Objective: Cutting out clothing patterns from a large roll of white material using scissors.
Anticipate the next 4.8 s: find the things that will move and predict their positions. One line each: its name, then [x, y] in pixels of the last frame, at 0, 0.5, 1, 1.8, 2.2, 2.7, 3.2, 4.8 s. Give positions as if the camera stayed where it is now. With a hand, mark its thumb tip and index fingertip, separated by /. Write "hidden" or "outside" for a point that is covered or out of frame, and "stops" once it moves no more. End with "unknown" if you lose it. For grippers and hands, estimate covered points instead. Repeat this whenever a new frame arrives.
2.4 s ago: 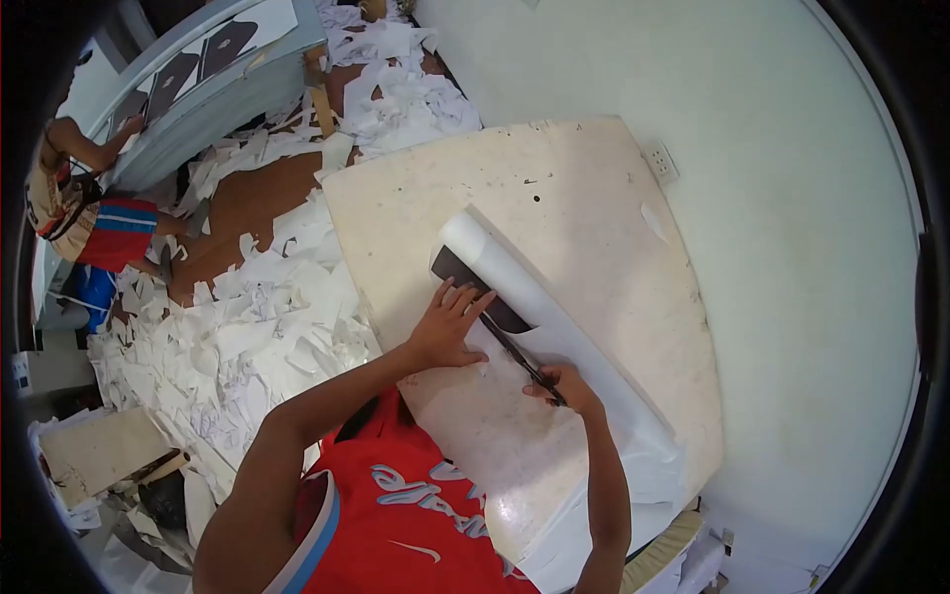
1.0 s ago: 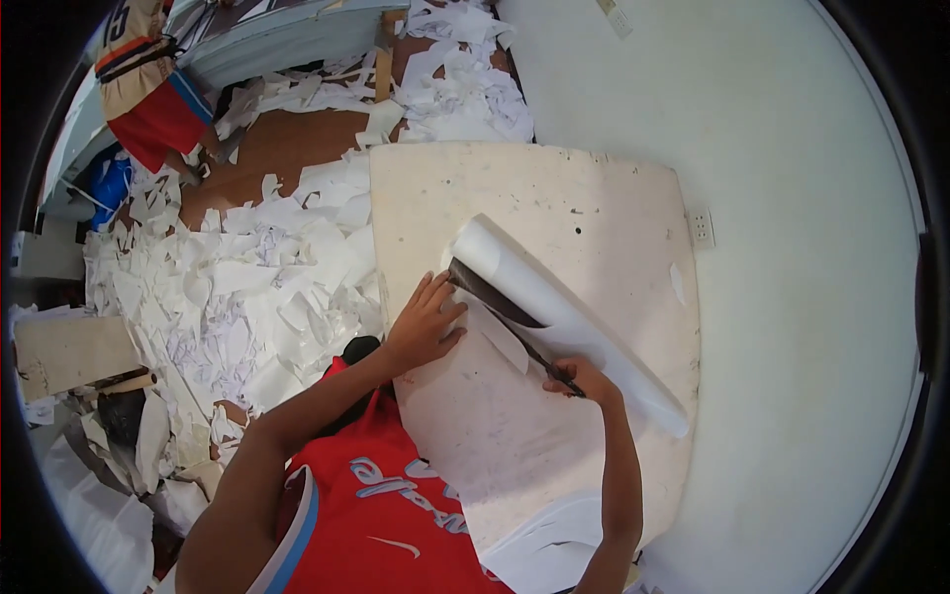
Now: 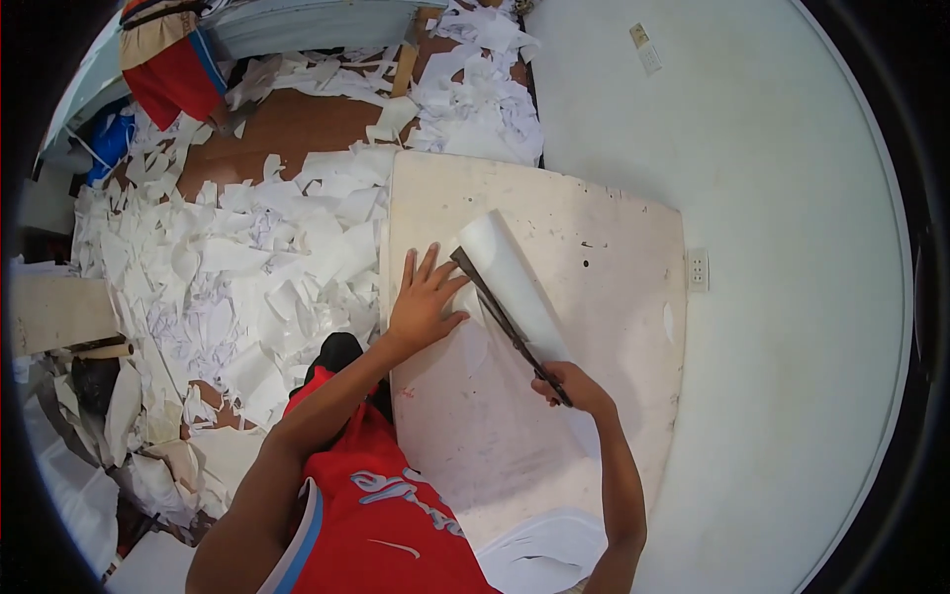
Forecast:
black scissors: [522, 346] [525, 326] [519, 321] [499, 308] [495, 308] [487, 315] [458, 401] [445, 447]
white paper sheet with dark printed shirt pattern: [520, 300] [513, 285] [511, 279] [532, 302] [543, 306] [552, 318] [558, 335] [574, 386]
left hand: [464, 317]/[467, 280] [464, 312]/[459, 273] [462, 311]/[451, 258] [459, 311]/[436, 245] [457, 308]/[433, 245] [451, 309]/[431, 248] [416, 260]/[418, 232] [532, 291]/[555, 283]
right hand: [527, 383]/[549, 392] [531, 361]/[559, 362] [527, 360]/[558, 354] [504, 344]/[534, 344] [493, 342]/[525, 346] [480, 346]/[510, 350] [435, 441]/[459, 439] [520, 456]/[522, 447]

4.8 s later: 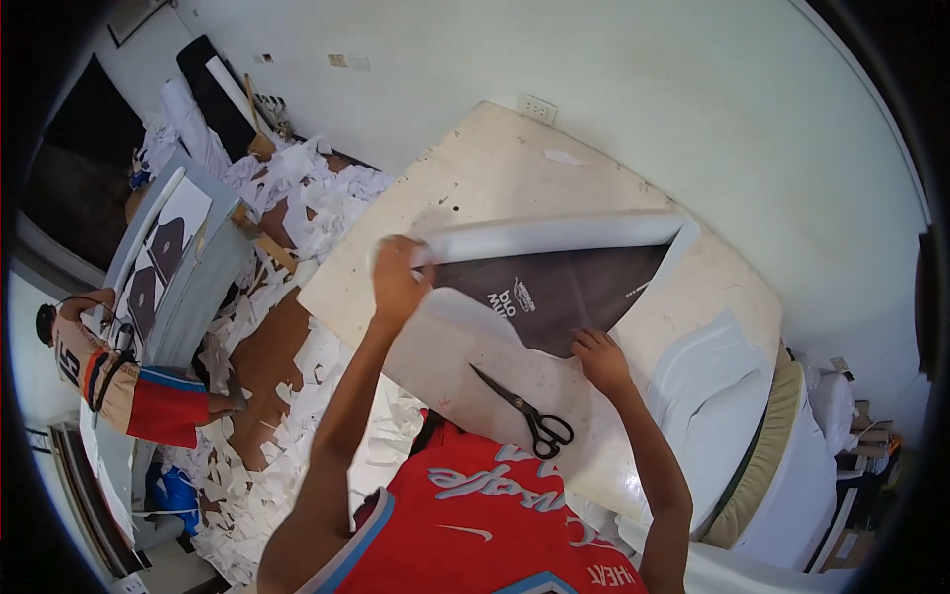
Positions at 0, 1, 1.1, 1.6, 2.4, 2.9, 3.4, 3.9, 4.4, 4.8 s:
black scissors: [527, 411] [536, 425] [538, 427] [546, 447] [528, 424] [517, 424] [508, 414] [507, 417] [500, 405] [485, 402]
white paper sheet with dark printed shirt pattern: [549, 275] [555, 296] [555, 297] [554, 305] [546, 306] [545, 315] [550, 341] [546, 309] [543, 302] [547, 312]
left hand: [430, 267]/[433, 246] [483, 359]/[464, 291] [483, 360]/[464, 291] [483, 379]/[472, 322] [470, 366]/[459, 343] [477, 375]/[479, 391] [476, 381]/[475, 393] [443, 337]/[441, 319] [458, 367]/[448, 325] [456, 374]/[447, 333]
right hand: [582, 358]/[575, 351] [548, 460]/[556, 438] [551, 466]/[559, 444] [550, 481]/[555, 477] [531, 450]/[542, 453] [520, 446]/[529, 452] [511, 439]/[525, 446] [505, 434]/[520, 442] [501, 429]/[518, 435] [489, 428]/[509, 437]

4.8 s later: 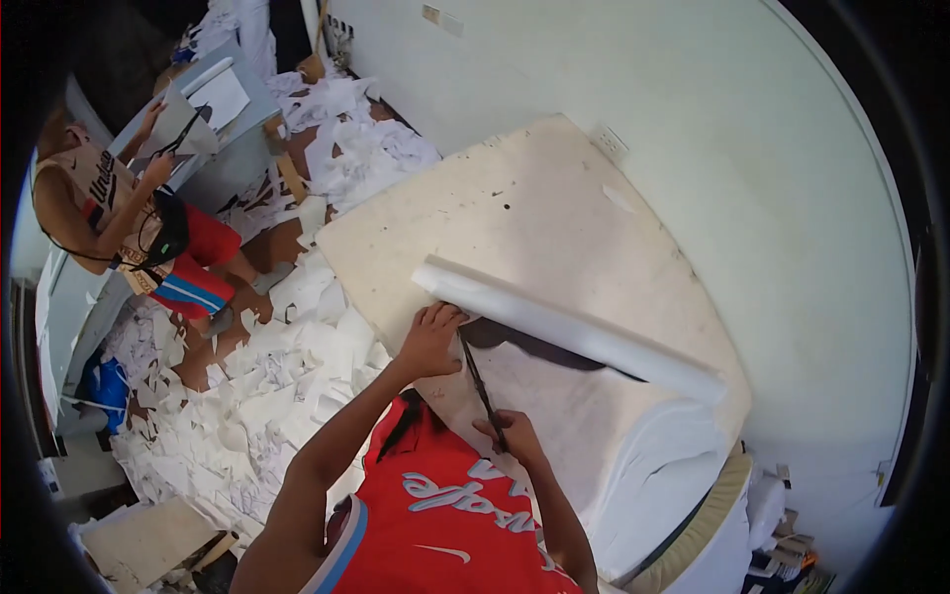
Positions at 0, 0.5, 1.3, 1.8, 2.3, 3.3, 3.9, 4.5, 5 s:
black scissors: [484, 396] [523, 423] [533, 418] [533, 418] [533, 418] [531, 427] [510, 408] [498, 366] [493, 358]
white paper sheet with dark printed shirt pattern: [561, 330] [588, 334] [608, 350] [599, 328] [593, 319] [588, 285] [581, 287] stops
left hand: [458, 360]/[463, 317] [481, 356]/[493, 347] [534, 375]/[545, 348] [538, 321]/[541, 303] [503, 264]/[511, 250] [498, 286]/[499, 263] [495, 274]/[496, 252] [483, 269]/[493, 248] [470, 282]/[476, 258]
right hand: [476, 423]/[491, 437] [520, 466]/[538, 449] [545, 393]/[561, 370] [549, 410]/[562, 384] [560, 412]/[567, 393] [546, 472]/[563, 444] [524, 439]/[522, 451] [497, 392]/[507, 405] [497, 390]/[511, 405]

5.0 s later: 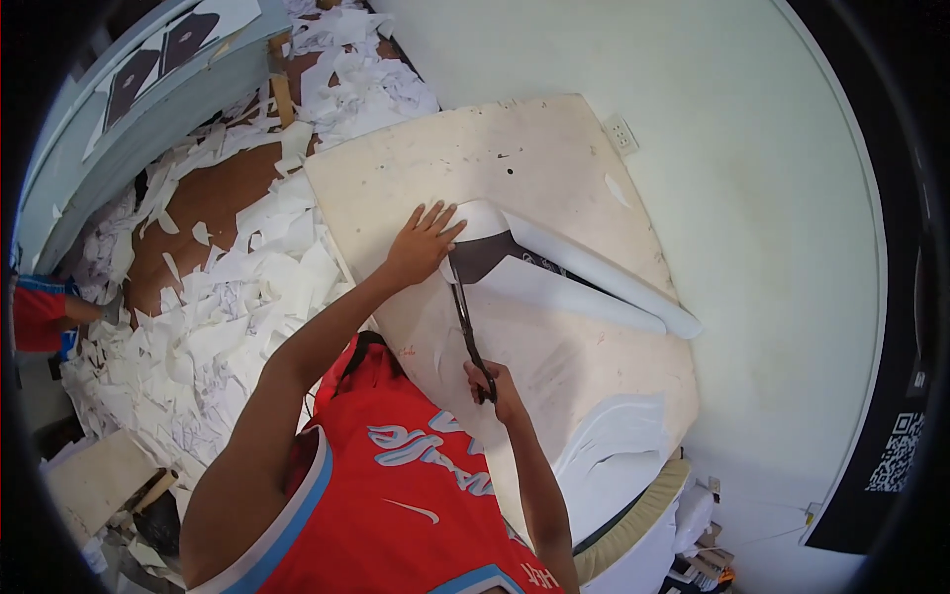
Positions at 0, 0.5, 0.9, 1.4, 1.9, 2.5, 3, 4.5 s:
black scissors: [471, 339] [466, 329] [461, 312] [450, 283] [521, 398] [515, 464] [468, 438] [465, 412]
white paper sheet with dark printed shirt pattern: [561, 275] [558, 274] [560, 276] [556, 267] [564, 296] [541, 314] [533, 285] [531, 294]
left hand: [452, 246]/[464, 222] [435, 239]/[454, 210] [430, 243]/[446, 201] [431, 245]/[443, 185] [458, 336]/[475, 333] [500, 345]/[513, 303] [478, 332]/[501, 314] [449, 348]/[452, 312]
right hand: [461, 364]/[472, 381] [452, 347]/[466, 367] [446, 331]/[457, 352] [440, 299]/[449, 319] [475, 424]/[489, 443] [462, 484]/[473, 492] [433, 464]/[436, 476] [440, 427]/[448, 445]

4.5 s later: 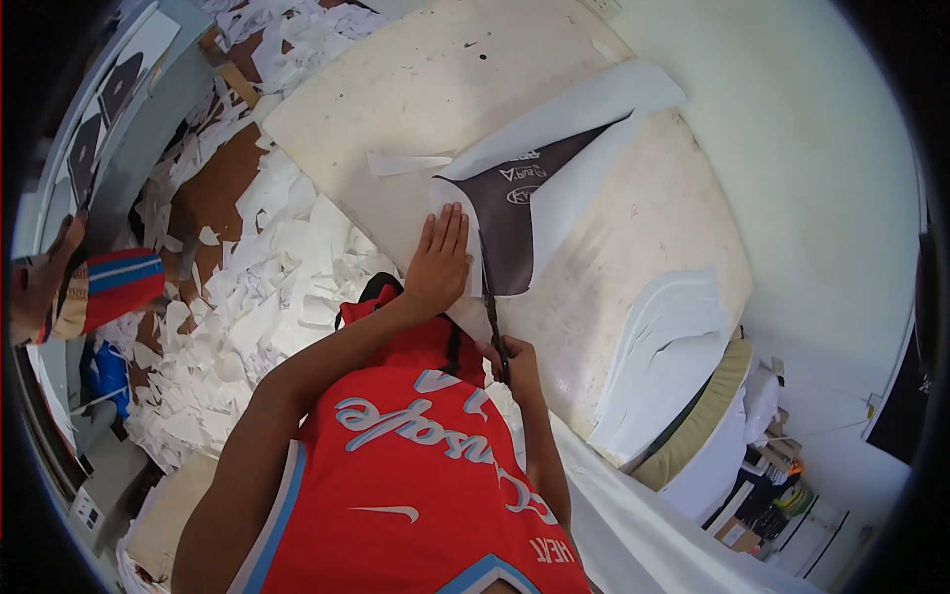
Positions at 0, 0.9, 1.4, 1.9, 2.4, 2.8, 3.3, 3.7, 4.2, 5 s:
black scissors: [493, 321] [540, 283] [545, 229] [518, 229] [507, 213] [493, 192] [486, 193] [546, 273] [614, 318] [601, 320]
white paper sheet with dark printed shirt pattern: [542, 175] [540, 165] [535, 160] [525, 151] [522, 144] [513, 140] [516, 128] [546, 167] [567, 187] [740, 269]
left hand: [468, 256]/[461, 216] [470, 254]/[462, 214] [458, 241]/[448, 199] [454, 236]/[442, 194] [453, 238]/[441, 196] [453, 239]/[440, 198] [443, 243]/[435, 200] [354, 197]/[335, 174] [534, 268]/[509, 245] [803, 318]/[797, 304]
right hand: [479, 344]/[492, 361] [556, 315]/[578, 322] [566, 251]/[582, 256] [531, 251]/[549, 260] [516, 240]/[545, 244] [513, 224]/[540, 216] [505, 227]/[526, 217] [526, 289]/[550, 273] [582, 333]/[592, 349] [706, 350]/[712, 377]

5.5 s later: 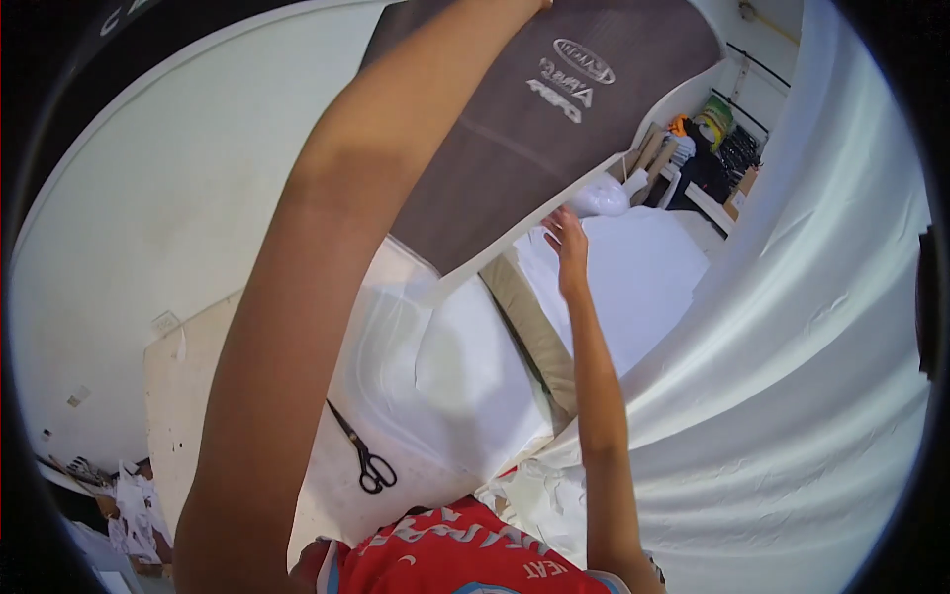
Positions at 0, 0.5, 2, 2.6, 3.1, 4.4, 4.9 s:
white paper sheet with dark printed shirt pattern: [520, 126] [518, 96] [563, 324] [608, 305] [618, 281] [637, 275] [648, 280]
left hand: outside outside [415, 309]/[415, 305] [519, 344]/[477, 318] [429, 417]/[418, 404] [604, 350]/[609, 332] [584, 366]/[587, 349]
right hand: [552, 223]/[550, 212] [509, 207]/[587, 204] [669, 394]/[664, 378] [624, 330]/[648, 335] [611, 328]/[627, 321] [743, 361]/[740, 365] [735, 311]/[739, 308]

